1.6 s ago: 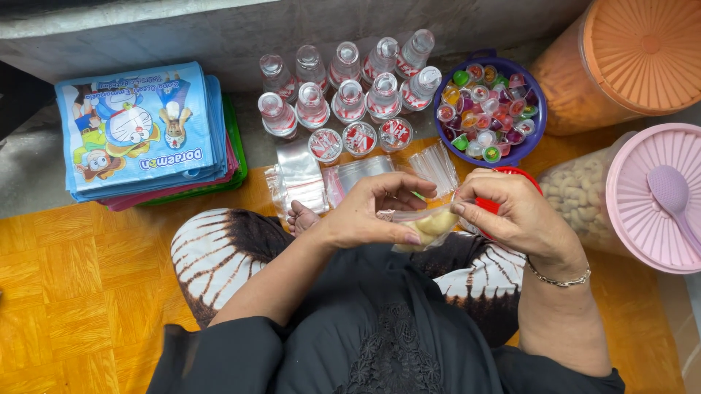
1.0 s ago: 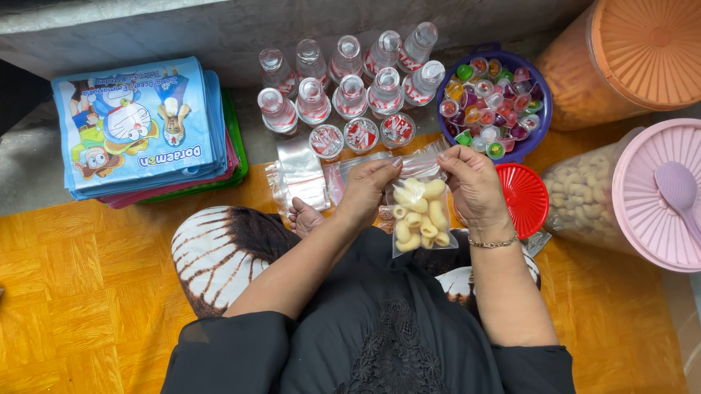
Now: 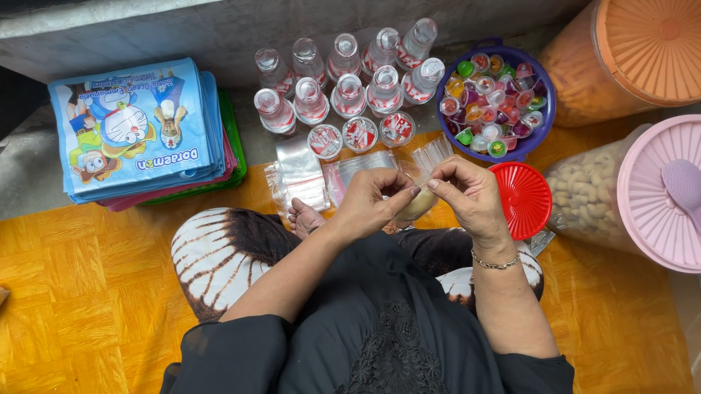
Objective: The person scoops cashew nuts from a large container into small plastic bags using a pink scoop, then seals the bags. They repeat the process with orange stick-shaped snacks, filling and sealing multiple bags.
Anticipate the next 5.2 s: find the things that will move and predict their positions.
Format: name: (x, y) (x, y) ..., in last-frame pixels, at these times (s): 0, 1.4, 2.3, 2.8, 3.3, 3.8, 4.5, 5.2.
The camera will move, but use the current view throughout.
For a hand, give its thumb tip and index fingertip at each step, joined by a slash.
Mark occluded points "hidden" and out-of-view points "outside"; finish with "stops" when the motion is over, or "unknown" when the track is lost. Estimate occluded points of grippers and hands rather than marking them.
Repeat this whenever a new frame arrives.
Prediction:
small clear bag of cashews: (416, 201) (396, 216) (403, 178) (409, 171) stops
cashew container with pink lid: (630, 195) (630, 195) (630, 195) (630, 195) (630, 195) (630, 195) (630, 195) (661, 205)
pink scoop: (685, 192) (685, 192) (685, 192) (685, 192) (683, 191) outside outside outside
left hand: (415, 190)/(413, 193) (380, 191)/(379, 193) (382, 190)/(373, 185) (378, 187)/(355, 176) (443, 179)/(431, 186) (445, 180)/(436, 186) (580, 74)/(560, 61) (632, 144)/(600, 128)
right hand: (426, 180)/(430, 183) (402, 215)/(401, 210) (427, 172)/(425, 159) (444, 190)/(443, 178) (687, 234)/(695, 204) (661, 140)/(673, 129) (595, 93)/(607, 91) outside

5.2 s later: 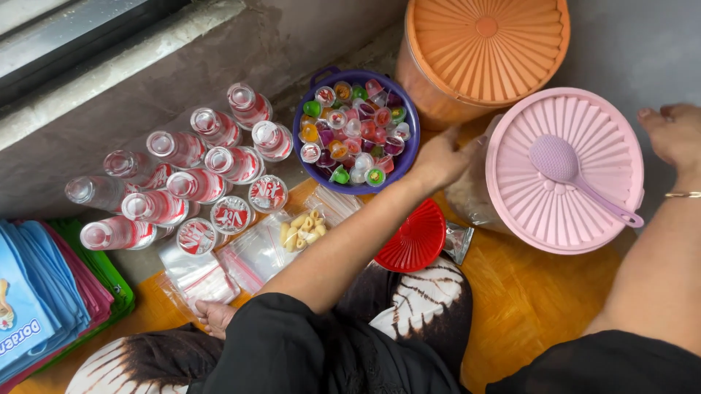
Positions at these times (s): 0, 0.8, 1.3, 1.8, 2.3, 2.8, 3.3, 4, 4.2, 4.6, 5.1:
cashew container with pink lid: (548, 175) (549, 210) (486, 229) stops
pink scoop: (572, 173) (572, 173) (572, 173) (572, 173) (572, 173) (572, 173) (572, 173) (674, 267) outside (572, 222) hidden
round orange ribbed lid: (487, 31) (487, 31) (484, 28) (504, 59) (500, 61) (518, 49) (548, 62) (567, 218) (576, 219) (568, 217) (540, 226)
clear tub of orange stick snacks: (460, 74) (460, 74) (470, 73) (486, 98) (487, 97) (483, 134) stops
left hand: (486, 139)/(463, 122) (468, 154)/(448, 143) (427, 78)/(418, 63) (447, 116)/(423, 95) (466, 125)/(421, 74) (461, 116)/(420, 70) (459, 86)/(442, 68) (500, 212)/(489, 195) (524, 215)/(503, 199) (518, 197)/(475, 167) (243, 252)/(242, 251)
right hand: (632, 112)/(650, 112) (634, 155)/(660, 155) (479, 97)/(467, 91) (481, 140)/(494, 133) (581, 55)/(581, 73) (623, 36)/(625, 45) outside (663, 256)/(664, 246) outside (599, 234)/(607, 227) unknown

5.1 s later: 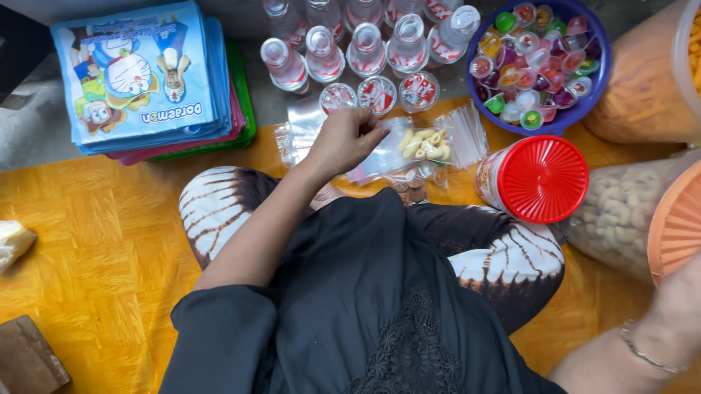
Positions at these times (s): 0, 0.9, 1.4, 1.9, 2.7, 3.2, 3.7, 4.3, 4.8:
small clear zip bag: hidden (381, 143) (375, 159) (391, 171) (435, 185) (475, 186) (496, 185) (529, 160) (562, 156)
left hand: (384, 134)/(380, 134) (363, 169)/(367, 160) (361, 156)/(358, 147) (388, 149)/(379, 147) (438, 160)/(431, 171) (480, 161)/(483, 168) (504, 165)/(501, 174) (539, 152)/(523, 150) (566, 175)/(617, 108)

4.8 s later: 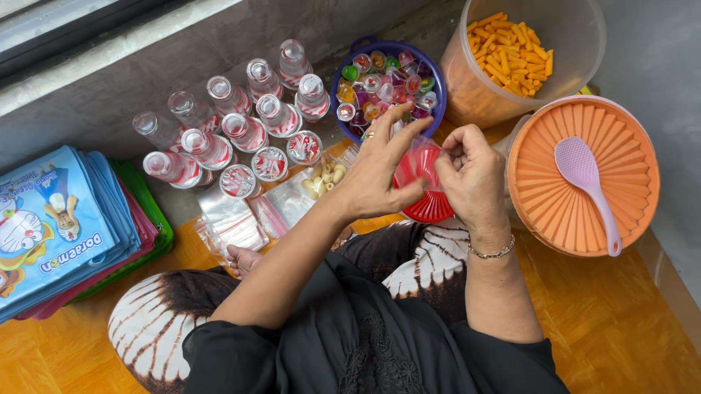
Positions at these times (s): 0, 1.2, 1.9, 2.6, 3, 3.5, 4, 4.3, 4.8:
pink scoop: (586, 181) (586, 181) (604, 177) (598, 56) (560, 53) (568, 21) (605, 3) (594, 15) outside
small clear zip bag: (422, 166) (421, 150) (412, 126) (452, 118) (457, 118) (504, 87) (543, 67) (541, 67) (534, 66)
left hand: (420, 184)/(427, 124) (430, 166)/(425, 135) (428, 138)/(416, 108) (455, 131)/(445, 93) (461, 133)/(449, 98) (510, 108)/(495, 65) (561, 78)/(526, 51) (560, 77)/(529, 45) (548, 83)/(528, 38)
right hand: (446, 155)/(447, 148) (394, 177)/(417, 174) (591, 190)/(624, 177) (491, 66)/(540, 66) (471, 82)/(510, 72) (545, 21)/(561, 34) (569, 3)/(591, 4) (555, 17)/(580, 16) (602, 15)/(623, 10)

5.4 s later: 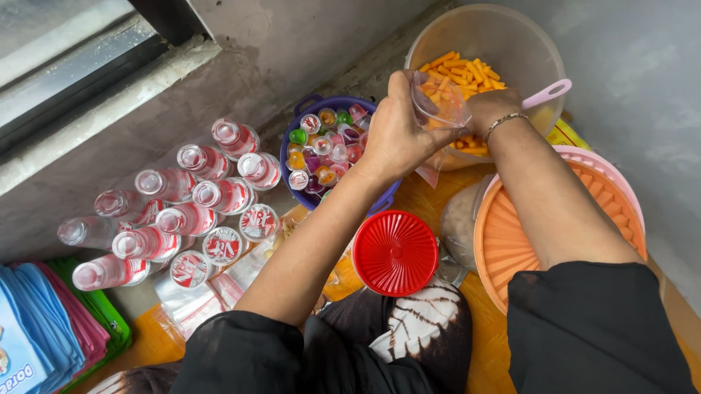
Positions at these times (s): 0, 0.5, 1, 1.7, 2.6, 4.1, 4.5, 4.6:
pink scoop: (537, 98) (501, 119) (539, 89) (587, 80) (511, 83) (496, 98) (511, 105) (500, 111)
small clear zip bag: (438, 107) (438, 123) (450, 125) (474, 137) (443, 113) (432, 131) (454, 138) (456, 139)
left hand: (467, 130)/(421, 83) (458, 147)/(426, 104) (459, 149)/(435, 104) (457, 145)/(461, 113) (463, 131)/(426, 92) (442, 146)/(416, 116) (453, 158)/(434, 121) (456, 159)/(436, 123)
right hand: (471, 127)/(480, 127) (470, 118)/(492, 118) (510, 92)/(540, 96) (510, 111)/(513, 127) (517, 84)/(507, 75) (467, 106)/(503, 105) (490, 130)/(530, 107) (483, 137)/(516, 114)

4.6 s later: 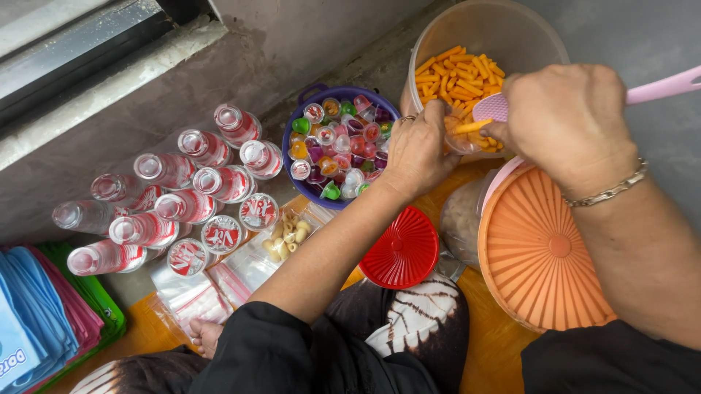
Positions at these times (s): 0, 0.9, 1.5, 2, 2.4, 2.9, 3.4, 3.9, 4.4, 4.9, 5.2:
pink scoop: (509, 106) (544, 104) (514, 91) (524, 59) (523, 67) (560, 32) (546, 39) (569, 32) (573, 35) (540, 44) (538, 86)
small clear zip bag: (462, 134) (425, 110) (455, 128) (499, 103) (501, 111) (506, 91) (506, 96) (523, 105) (504, 115) (477, 118) (452, 118)
left hand: (461, 154)/(443, 117) (443, 128)/(413, 94) (466, 146)/(440, 111) (516, 107)/(471, 95) (521, 111)/(482, 87) (526, 104)/(488, 71) (526, 127)/(487, 36) (484, 114)/(487, 89) (484, 167)/(502, 130) (488, 117)/(492, 119) (456, 133)/(451, 120)
right hand: (490, 132)/(525, 110) (439, 134)/(482, 133) (485, 92)/(521, 95) (501, 58)/(516, 61) (490, 92)/(523, 76) (507, 68)/(546, 12) (526, 78)/(543, 30) (525, 77)/(548, 32) (532, 78)/(549, 48) (513, 82)/(527, 52) (503, 81)/(545, 78)

